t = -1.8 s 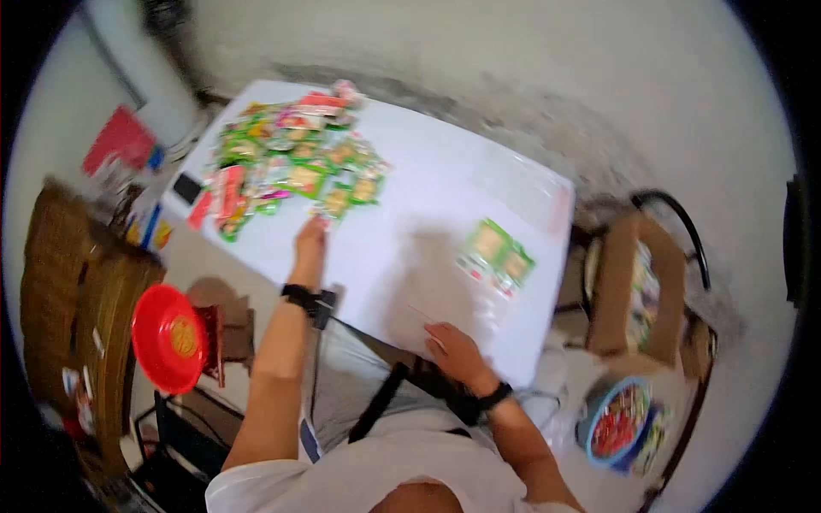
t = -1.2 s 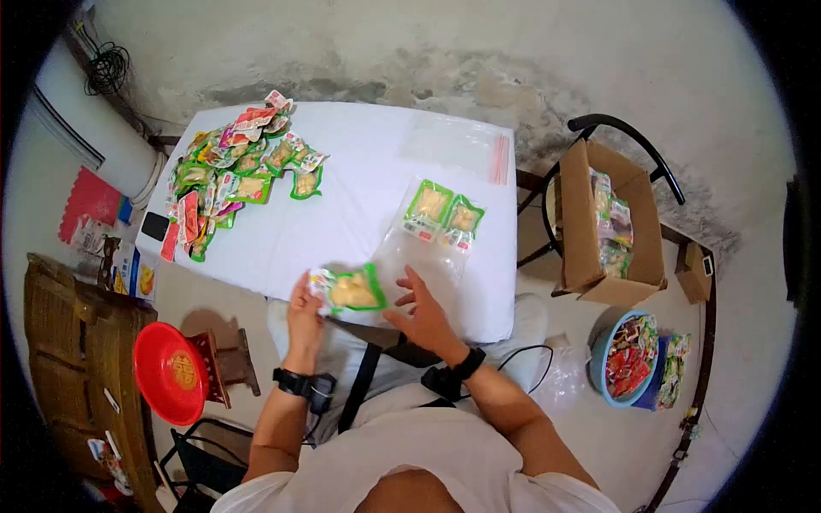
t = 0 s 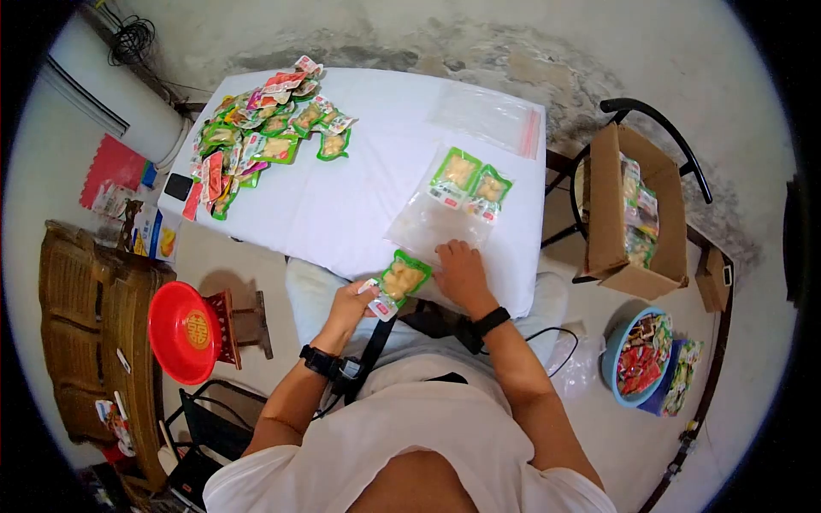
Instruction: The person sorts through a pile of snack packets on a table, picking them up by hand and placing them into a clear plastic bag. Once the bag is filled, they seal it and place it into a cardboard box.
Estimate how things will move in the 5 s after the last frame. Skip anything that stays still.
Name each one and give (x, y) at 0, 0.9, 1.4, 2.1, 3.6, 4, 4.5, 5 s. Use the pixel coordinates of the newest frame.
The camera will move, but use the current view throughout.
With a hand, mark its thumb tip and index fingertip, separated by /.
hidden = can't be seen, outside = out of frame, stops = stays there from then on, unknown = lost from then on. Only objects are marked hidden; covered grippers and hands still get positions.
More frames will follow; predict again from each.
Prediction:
green snack packet: (399, 282) (461, 196) (450, 180) stops
red snack packet: (213, 176) (213, 176) (213, 176) (213, 176) (213, 176) (222, 170) (336, 154) (362, 146)
green snack packet: (222, 203) (222, 203) (222, 203) (222, 203) (222, 203) (243, 192) (351, 172) (389, 171)
green snack packet: (333, 142) (333, 142) (333, 142) (333, 142) (333, 142) (333, 142) (336, 132) (385, 140)
left hand: (377, 286)/(382, 282) (440, 211)/(448, 205) (442, 196)/(447, 189) (433, 223)/(441, 224) (246, 197)/(215, 192) (259, 201)/(232, 188) (346, 192)/(337, 169) (250, 188)/(217, 192)
right hand: (439, 262)/(441, 254) (444, 244)/(446, 240) (444, 263)/(444, 259) (445, 255)/(445, 253) (432, 264)/(432, 257) stops

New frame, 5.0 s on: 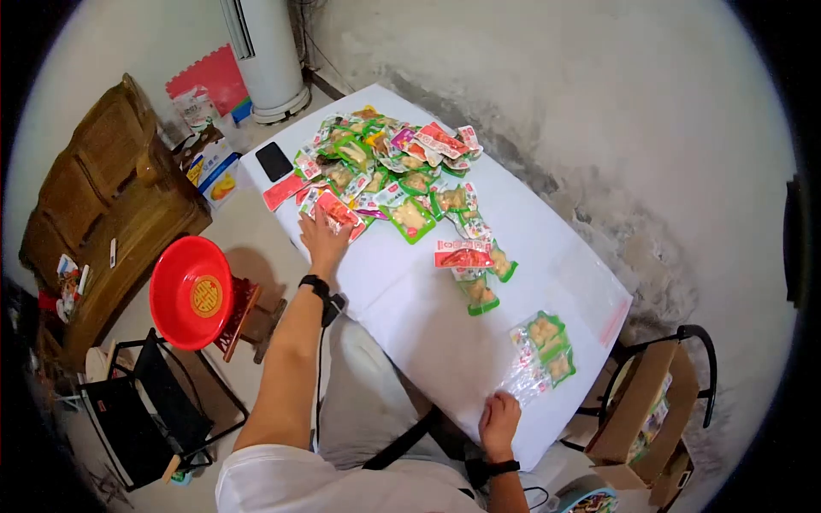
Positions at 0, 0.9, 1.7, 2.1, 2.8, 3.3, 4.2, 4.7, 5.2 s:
clear zip bag with snacks: (520, 362) (522, 363) (523, 367) (523, 367) (523, 367) (522, 370) (534, 380) (537, 384) (538, 374)
red snack packet: (336, 213) (464, 312) (438, 325) (481, 403) (446, 385) (442, 409) (468, 417) (503, 400) (533, 375)
yellow snack packet: (312, 205) (462, 283) (459, 291) stops
wide green snack packet: (408, 215) (457, 246) stops
left hand: (353, 224)/(316, 202) (462, 326)/(462, 283) (413, 309)/(413, 299) (455, 373)/(460, 360) (431, 382)/(439, 376) (423, 396)/(431, 394) (454, 410)/(463, 396) (485, 391)/(491, 381) (524, 363)/(527, 350)
right hand: (487, 403)/(491, 397) (491, 401)/(493, 397) (490, 407)/(499, 399) (488, 420)/(496, 402) (492, 420)/(508, 405) (495, 407)/(501, 405) (512, 411)/(517, 410) stops

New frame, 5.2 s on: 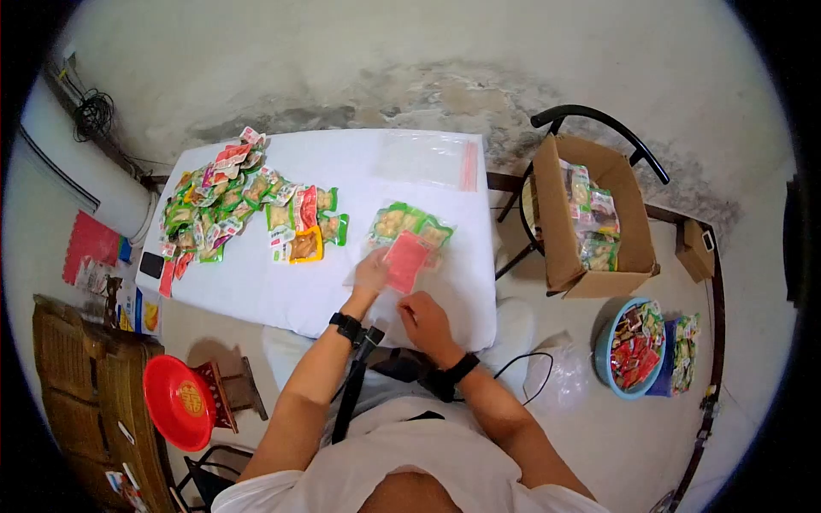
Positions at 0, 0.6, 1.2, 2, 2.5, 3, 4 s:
red snack packet: (405, 262) (431, 252) stops
yellow snack packet: (298, 245) (298, 245) (298, 245) (300, 245) (275, 271) (350, 325) (365, 332)
left hand: (393, 258)/(391, 246) (415, 256)/(411, 246) (417, 263)/(417, 239) (315, 255)/(298, 232) (270, 273)/(267, 268) (344, 318)/(344, 299) (357, 335)/(360, 327)
right hand: (401, 307)/(403, 303) (401, 313)/(402, 310) (406, 311)/(407, 308) (407, 313)/(407, 306) (404, 310)/(404, 304) (376, 328)/(374, 319) (397, 294)/(399, 289)

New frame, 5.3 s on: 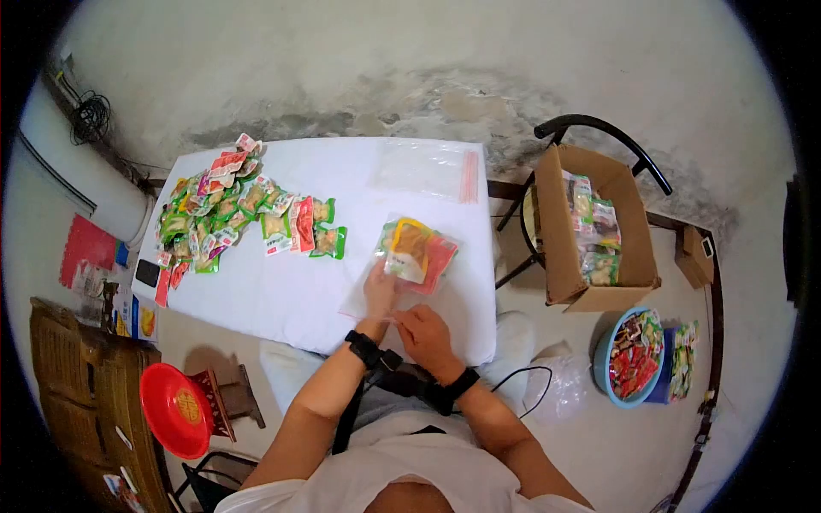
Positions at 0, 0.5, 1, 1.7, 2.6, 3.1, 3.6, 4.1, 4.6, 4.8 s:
clear zip bag with snacks: (407, 271) (406, 270) (400, 282) (404, 286) (384, 327) (379, 341) stops
red snack packet: (436, 262) (436, 262) (436, 262) (436, 262) (407, 304) (404, 315) (405, 305) stops
left hand: (396, 268)/(387, 252) (391, 265)/(386, 244) (356, 347)/(360, 326) (346, 317)/(355, 311) (318, 268)/(321, 267) (307, 286)/(312, 286) (330, 293)/(331, 275) (340, 291)/(345, 286) (338, 291)/(342, 287) (335, 289)/(338, 288)
right hand: (400, 320)/(397, 312) (399, 319)/(396, 311) (411, 343)/(408, 335) (433, 333)/(432, 332) (451, 269)/(450, 266) (450, 277)/(447, 280) (455, 271)/(453, 272) (350, 300)/(349, 285) (372, 289)/(381, 286) (399, 283)/(407, 277)

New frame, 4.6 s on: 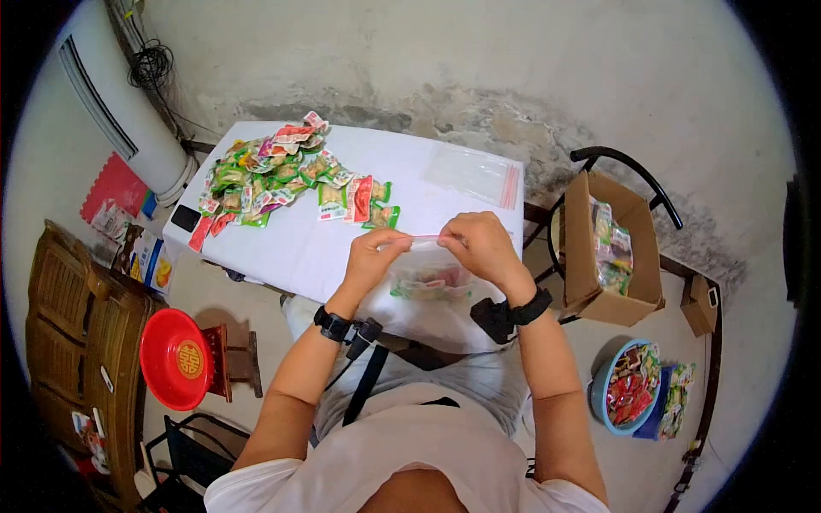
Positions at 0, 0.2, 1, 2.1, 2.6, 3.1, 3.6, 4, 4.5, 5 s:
clear zip bag with snacks: (434, 282) (434, 285) (432, 289) (625, 241) (603, 241) (609, 234) stops
left hand: (407, 240)/(409, 239) (402, 240)/(404, 241) (402, 241)/(404, 243) (399, 260)/(403, 267) (413, 278)/(416, 282) (386, 287)/(392, 290) (350, 259)/(351, 255) (341, 266)/(333, 251) stops
right hand: (441, 238)/(447, 238) (463, 238)/(469, 236) (449, 256)/(446, 238) (654, 197)/(656, 200) (618, 255)/(618, 257) (618, 257)/(620, 258) (448, 232)/(447, 227) (453, 208)/(460, 195) (489, 204)/(493, 204) (494, 185)/(494, 183)

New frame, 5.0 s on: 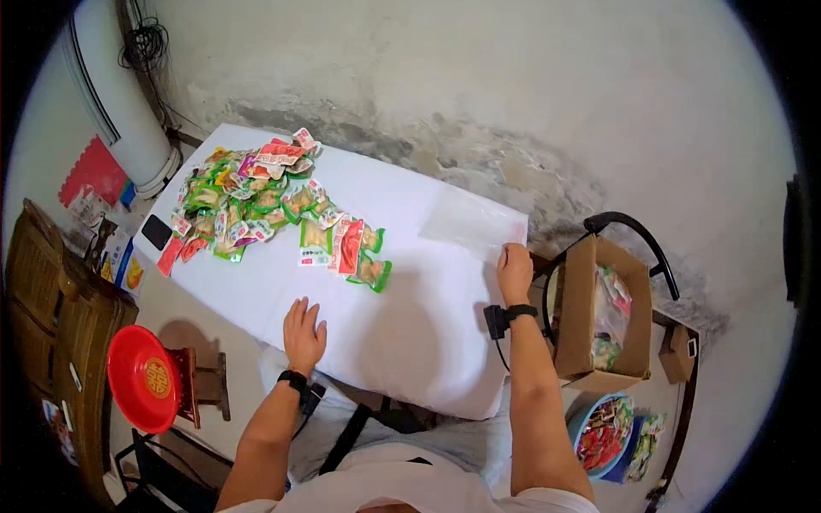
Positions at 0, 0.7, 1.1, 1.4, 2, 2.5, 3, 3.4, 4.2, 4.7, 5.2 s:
red snack packet: (348, 246) (348, 246) (348, 246) (348, 246) (348, 246) (348, 246) (348, 246) (348, 246) (351, 243) (340, 337) (368, 382)
empty clear zip bag: (472, 224) (413, 329) (413, 327) (421, 338) (424, 340) (419, 343) (430, 346) (431, 322) stops
left hand: (320, 322)/(315, 305) (390, 342)/(396, 338) (387, 350)/(394, 347) (405, 369)/(400, 354) (392, 358)/(397, 358) (397, 344)/(399, 343) (401, 343)/(397, 341) (395, 350)/(394, 344) (348, 281)/(344, 263) (319, 332)/(309, 318) (349, 378)/(352, 372)
right hand: (504, 250)/(504, 247) (400, 375)/(402, 354) (424, 369)/(425, 363) (418, 373)/(422, 371) (419, 368)/(424, 365) (447, 349)/(448, 348) (463, 346)/(463, 337) (452, 342)/(454, 340) (452, 352)/(454, 344) (448, 354)/(450, 348) (439, 356)/(441, 354)

